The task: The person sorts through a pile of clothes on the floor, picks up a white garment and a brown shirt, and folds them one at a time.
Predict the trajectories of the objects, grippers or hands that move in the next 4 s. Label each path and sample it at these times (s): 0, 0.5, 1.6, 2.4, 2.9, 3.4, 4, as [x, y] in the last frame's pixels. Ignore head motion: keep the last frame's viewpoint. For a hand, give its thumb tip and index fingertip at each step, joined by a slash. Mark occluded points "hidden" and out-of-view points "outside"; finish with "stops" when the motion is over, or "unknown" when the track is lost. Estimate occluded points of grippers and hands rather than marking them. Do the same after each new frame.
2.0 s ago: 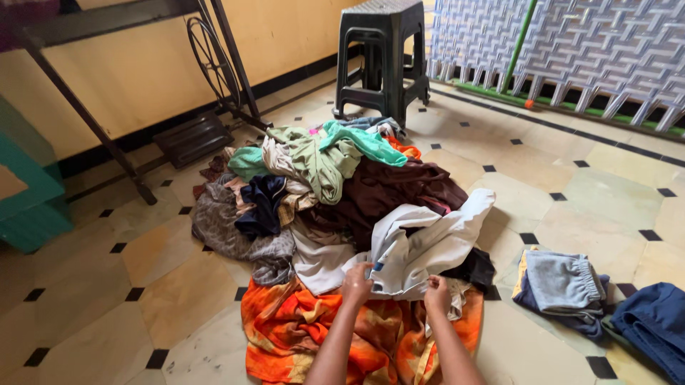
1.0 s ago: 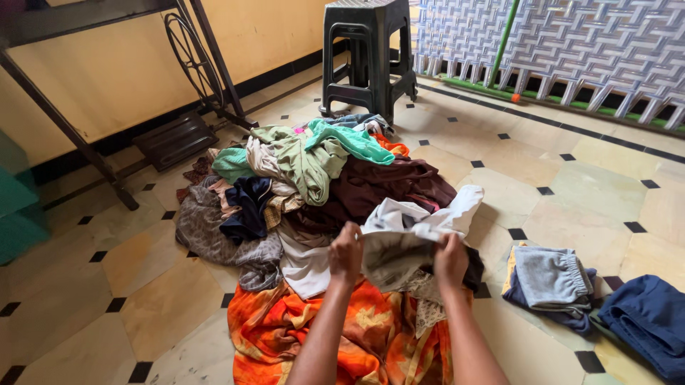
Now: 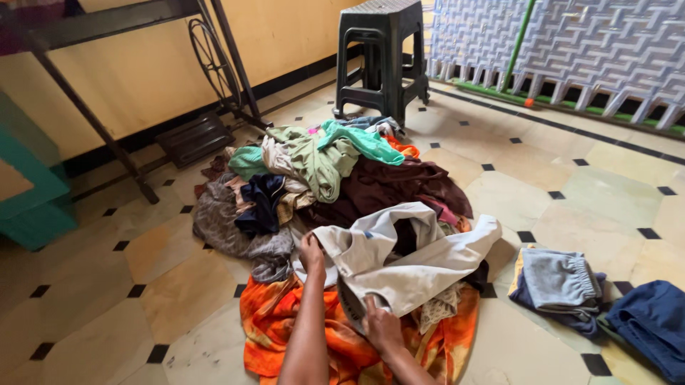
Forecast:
white trousers: [396, 268] [389, 268] [384, 304] [376, 249] [397, 248] [398, 249] [391, 253]
left hand: [314, 236]/[313, 230] [362, 290]/[361, 282] [337, 307]/[333, 313] [311, 238]/[311, 234] [358, 263]/[346, 242] [407, 305]/[402, 275] [447, 273]/[447, 269]
right hand: [365, 319]/[366, 296] [412, 287]/[420, 279] [414, 243]/[408, 224] [450, 208]/[472, 194] [428, 248]/[439, 235] [473, 272]/[487, 264] [471, 251]/[481, 251]

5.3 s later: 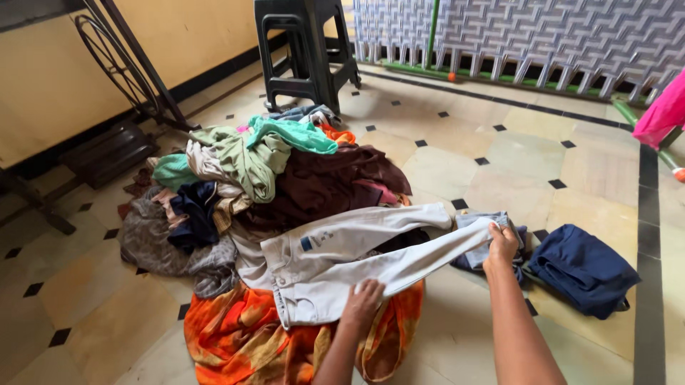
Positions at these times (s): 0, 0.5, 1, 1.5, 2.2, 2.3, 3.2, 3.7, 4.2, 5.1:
white trousers: [353, 261] [356, 265] [359, 259] [348, 246] [346, 270] [348, 272] [349, 275] [356, 271] [350, 273] [348, 249]
left hand: [368, 308]/[383, 283] [353, 309]/[360, 294] [328, 306]/[337, 290] [279, 300]/[282, 297] [277, 296]/[271, 289] [277, 296]/[270, 288] [282, 338]/[273, 332] [287, 315]/[287, 308] [282, 316]/[281, 309] [333, 257]/[317, 238]
right hand: [489, 218]/[489, 220] [463, 249]/[499, 254] [443, 258]/[443, 265] [448, 245]/[463, 243] [310, 300]/[311, 281] [304, 312]/[300, 289] [318, 329]/[300, 323] [386, 288]/[375, 276] [433, 245]/[427, 249] [390, 235]/[390, 224]

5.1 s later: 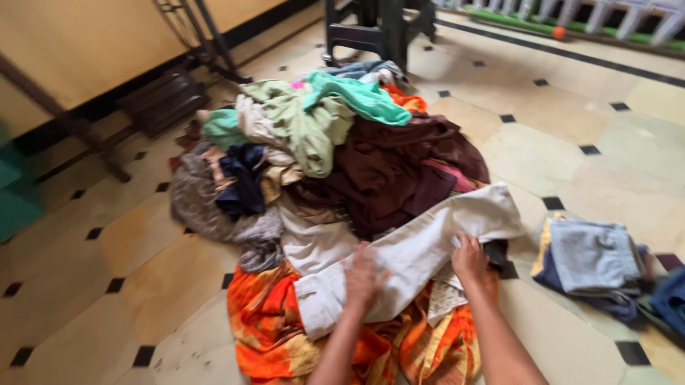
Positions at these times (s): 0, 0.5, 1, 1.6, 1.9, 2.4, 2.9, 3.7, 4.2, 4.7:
white trousers: [405, 260] [399, 257] [411, 248] [402, 258] [407, 255] [413, 260] [412, 260] [379, 280] stops
left hand: [387, 270]/[369, 245] [400, 276]/[404, 259] [415, 283]/[416, 261] [421, 297]/[421, 267] [422, 291]/[417, 263] [420, 284]/[411, 262] [422, 295]/[412, 268] [393, 275]/[362, 252] [403, 294]/[384, 270] [395, 312]/[387, 285]
right hand: [458, 247]/[459, 234] [506, 228]/[525, 222] [526, 185]/[534, 175] [490, 210]/[492, 215] [502, 215]/[504, 215] [504, 219]/[504, 222] [484, 224]/[498, 212] [438, 272]/[424, 253] [449, 253]/[454, 254] [401, 280]/[415, 269]

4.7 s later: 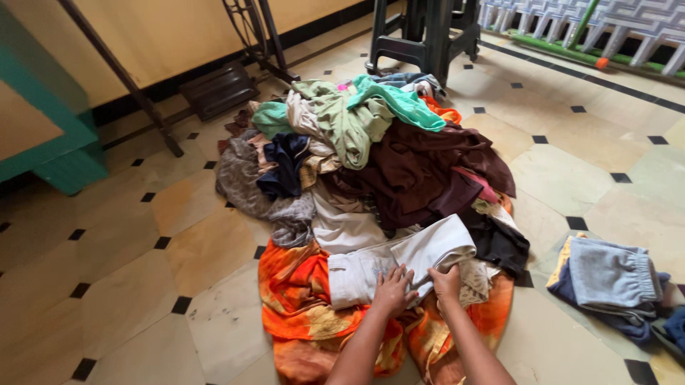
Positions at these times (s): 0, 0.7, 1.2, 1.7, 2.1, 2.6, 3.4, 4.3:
white trousers: [401, 263] [357, 284] [355, 283] [352, 270] [358, 268] [501, 262] outside outside
left hand: [416, 293]/[411, 270] [337, 253]/[336, 252] [357, 275]/[343, 251] [368, 289]/[356, 266] [368, 288]/[357, 264] [472, 265]/[457, 235] [680, 367]/[659, 326] [498, 280]/[482, 255]
right hand: [426, 265]/[439, 258] [387, 292]/[374, 277] [374, 298]/[365, 284] [379, 265]/[391, 255] [372, 267]/[376, 261] [483, 257]/[490, 239] outside [481, 266]/[496, 244]

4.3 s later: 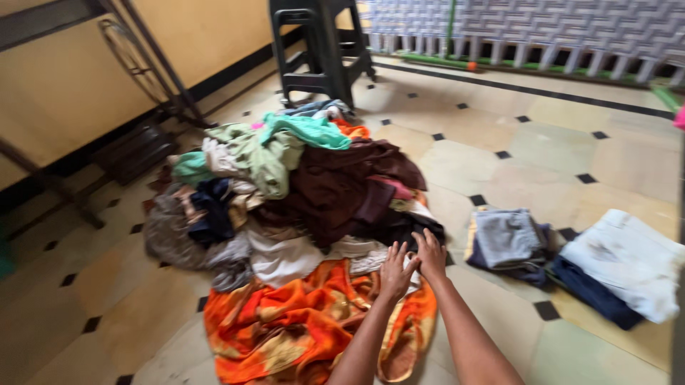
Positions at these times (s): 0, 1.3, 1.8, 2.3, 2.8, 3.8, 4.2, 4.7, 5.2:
brown shirt: [342, 189] [342, 189] [339, 177] [330, 188] [349, 201] [343, 215] [340, 239] [341, 223] [353, 246]
left hand: [420, 258]/[405, 241] [312, 277]/[316, 254] [317, 274]/[322, 254] [323, 254]/[325, 255] [374, 278]/[383, 272] [295, 214]/[300, 201] [278, 203]/[291, 187] [308, 146]/[297, 113] [330, 218]/[323, 205]
right hand: [408, 251]/[415, 228] [330, 219]/[325, 205] [324, 197]/[320, 197] [319, 261]/[317, 265] [388, 267]/[386, 264] [377, 245]/[375, 246] [371, 239]/[368, 223] [395, 213]/[394, 207] [421, 240]/[425, 235]

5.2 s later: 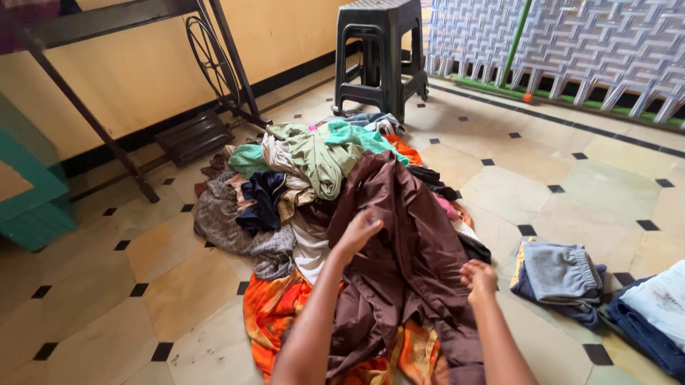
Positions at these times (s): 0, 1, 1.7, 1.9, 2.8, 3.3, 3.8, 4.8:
brown shirt: [398, 255] [404, 248] [403, 246] [398, 246] [390, 243] [394, 236] [394, 245] [389, 243]
left hand: [381, 224]/[374, 211] [386, 226]/[388, 221] [357, 289]/[350, 286] [282, 257]/[287, 261] [362, 247]/[353, 246] [393, 255]/[391, 254] [402, 289]/[403, 288] [406, 298]/[402, 293]
right hand: [468, 260]/[473, 255] [426, 272]/[426, 270] [419, 283]/[413, 276] [401, 286]/[405, 278] [426, 261]/[426, 259] [431, 255]/[425, 246] [436, 285]/[444, 275] [434, 280]/[432, 280]

